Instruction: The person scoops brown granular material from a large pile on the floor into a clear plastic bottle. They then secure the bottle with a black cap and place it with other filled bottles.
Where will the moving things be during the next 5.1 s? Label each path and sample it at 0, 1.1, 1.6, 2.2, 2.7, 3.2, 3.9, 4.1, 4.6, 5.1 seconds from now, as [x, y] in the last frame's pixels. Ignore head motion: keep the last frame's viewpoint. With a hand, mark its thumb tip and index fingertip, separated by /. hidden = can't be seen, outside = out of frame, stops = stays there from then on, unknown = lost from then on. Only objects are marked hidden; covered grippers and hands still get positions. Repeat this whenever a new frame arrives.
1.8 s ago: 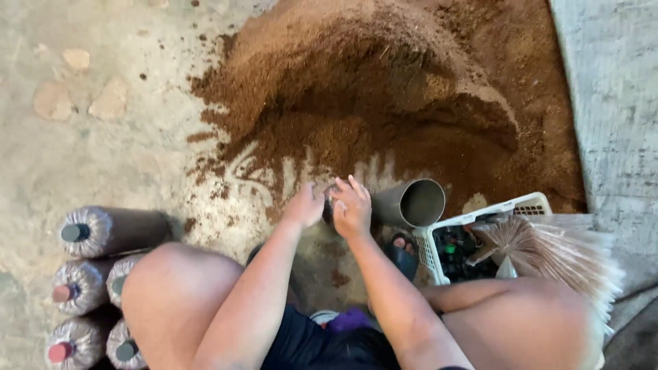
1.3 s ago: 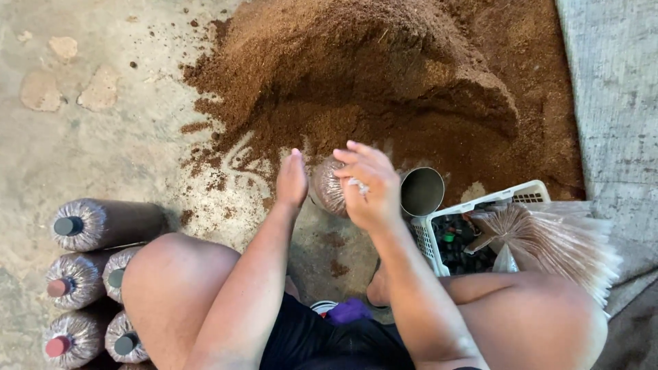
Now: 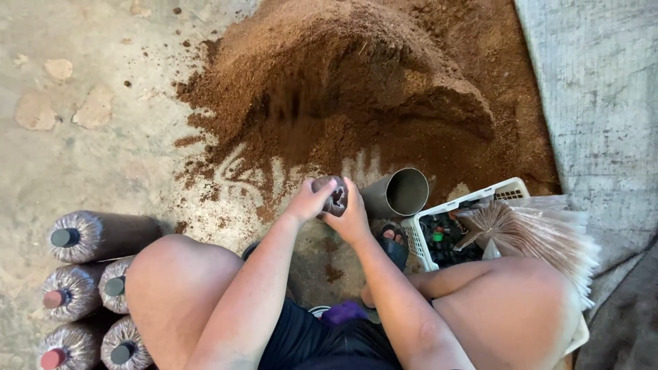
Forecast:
clear plastic bag filled with brown material: [331, 197] [334, 202] [351, 213] stops
left hand: [344, 183]/[320, 182] [333, 207]/[333, 181] [347, 180]/[334, 182] [447, 175]/[430, 178] [503, 237]/[494, 235] [461, 262]/[456, 261] [453, 258]/[446, 254] [466, 262]/[469, 243] [466, 269]/[459, 254] [467, 267]/[457, 253]
right hand: [317, 214]/[345, 177] [324, 225]/[339, 181] [396, 181]/[412, 185] [469, 218]/[464, 194] [627, 291]/[609, 263] [492, 280]/[486, 280] [467, 267]/[463, 255] [463, 269]/[461, 262] [485, 272]/[484, 271] [477, 267]/[476, 268]

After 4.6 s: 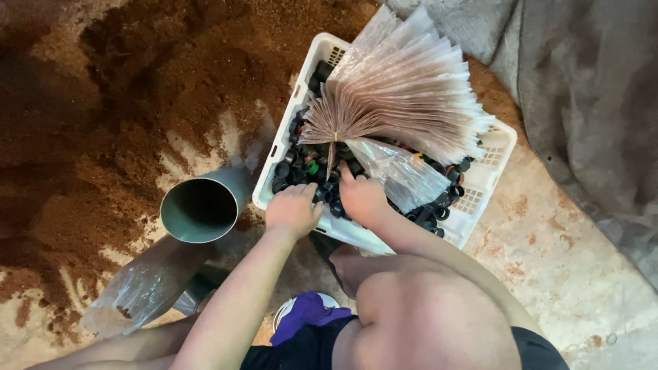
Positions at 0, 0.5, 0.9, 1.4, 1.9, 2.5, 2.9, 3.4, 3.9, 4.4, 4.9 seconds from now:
clear plastic bag filled with brown material: [142, 289] [142, 289] [142, 289] [142, 289] [142, 289] [142, 289] [142, 289] [142, 289] [142, 289] [142, 289] [108, 292]
black plastic neck ring: hidden hidden [337, 206] [288, 176] [96, 281] [58, 261] [23, 266] outside [24, 303] [44, 297] [62, 284]
black plastic cap: hidden hidden [326, 199] [276, 203] [104, 315] [69, 304] [25, 335] [34, 341] [42, 346] hidden hidden
left hand: [322, 205]/[312, 188] [320, 203]/[310, 187] [331, 210]/[324, 188] [293, 203]/[281, 172] [133, 324]/[88, 299] [93, 315]/[59, 300] [50, 339]/[12, 326] outside [62, 352]/[28, 339] [63, 347]/[51, 333] [91, 348]/[74, 317]
right hand: [346, 185]/[348, 180] [335, 188]/[337, 187] [338, 212]/[336, 204] [297, 175]/[286, 168] [101, 268]/[76, 266] [48, 269]/[43, 245] [18, 273]/[8, 255] outside [9, 301]/outside [21, 286]/[30, 279] [36, 277]/[32, 278]

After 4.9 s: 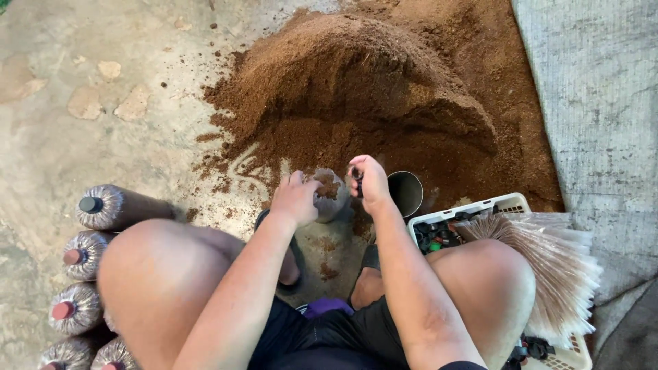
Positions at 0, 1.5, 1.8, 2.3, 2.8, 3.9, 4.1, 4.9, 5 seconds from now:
black plastic neck ring: [356, 174] hidden hidden hidden hidden hidden hidden [344, 192] [341, 191]
left hand: [313, 209]/[319, 188] [322, 184]/[329, 186] [325, 191]/[328, 191] [328, 218]/[306, 173] [332, 203]/[334, 180] [332, 195]/[321, 165] [333, 199]/[330, 172] [334, 192]/[340, 186] [332, 197]/[340, 187]
right hand: [357, 161]/[353, 159] [331, 206]/[328, 188] [328, 198]/[326, 194] [324, 198]/[325, 189] [330, 196]/[335, 200] [332, 199]/[337, 204] [330, 202]/[336, 205] [344, 203]/[334, 190] [340, 201]/[332, 185]

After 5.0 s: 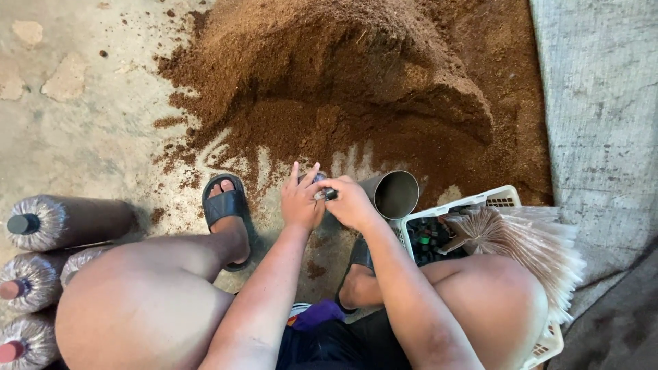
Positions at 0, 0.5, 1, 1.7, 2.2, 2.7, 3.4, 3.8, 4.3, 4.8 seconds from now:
clear plastic bag filled with brown material: [321, 191] [321, 192] [317, 187] [310, 184] stops
black plastic neck ring: [330, 193] [325, 193] [315, 196] [310, 187] [307, 191] stops
left hand: [318, 196]/[326, 183] [316, 197]/[327, 178] [320, 199]/[310, 163] [312, 196]/[308, 182] [316, 196]/[311, 190] [318, 193]/[312, 187] [320, 203]/[314, 191] [322, 198]/[316, 178] stops
right hand: [329, 204]/[319, 186] [324, 211]/[320, 191] [315, 204]/[312, 188] [307, 199]/[311, 184] [314, 190]/[328, 193] [318, 188]/[330, 195] [312, 187]/[330, 197] [313, 186]/[323, 195] [317, 192]/[324, 200] [314, 190]/[332, 202]

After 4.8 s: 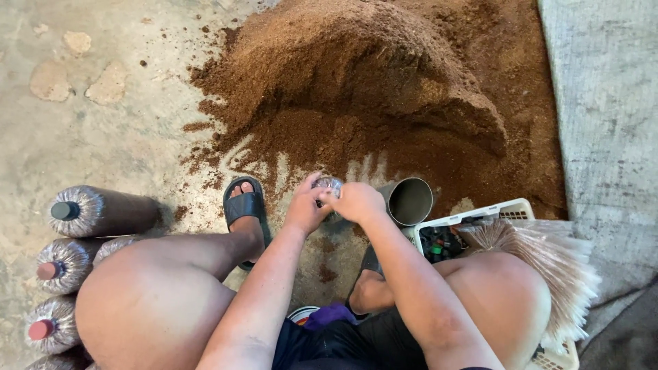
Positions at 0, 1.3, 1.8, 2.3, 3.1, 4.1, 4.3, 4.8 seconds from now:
right hand: [330, 198]/[347, 211] [339, 198]/[339, 198] [338, 204]/[334, 193] [341, 204]/[345, 205] [344, 202]/[344, 207] [335, 206]/[334, 205] [335, 208]/[338, 210] [335, 210]/[338, 214]

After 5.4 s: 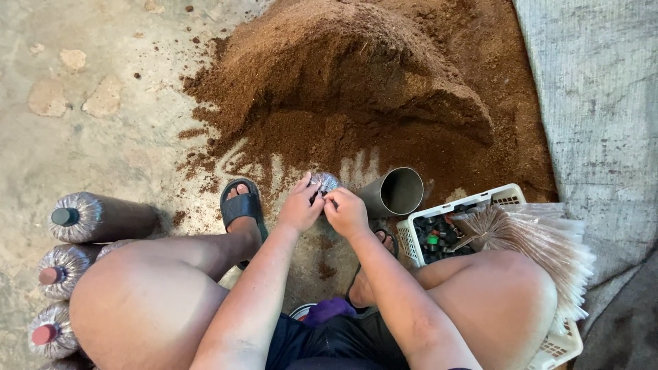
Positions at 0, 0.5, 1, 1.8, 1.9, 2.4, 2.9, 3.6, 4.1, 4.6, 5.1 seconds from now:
left hand: [320, 198]/[320, 184] [320, 196]/[318, 184] [316, 199]/[314, 200] [317, 196]/[310, 190] [320, 194]/[317, 186] [312, 192]/[310, 197] [313, 191]/[312, 193] [312, 197]/[311, 200] [317, 188]/[313, 188] [314, 188]/[314, 192] [312, 188]/[308, 185]
right hand: [327, 200]/[325, 201] [325, 200]/[325, 189] [323, 202]/[326, 194] [321, 199]/[329, 192] [321, 197]/[329, 187] [321, 200]/[322, 188] [318, 203]/[321, 191] [317, 204]/[321, 192] [318, 204]/[324, 197] [319, 204]/[321, 188] [319, 203]/[324, 189]

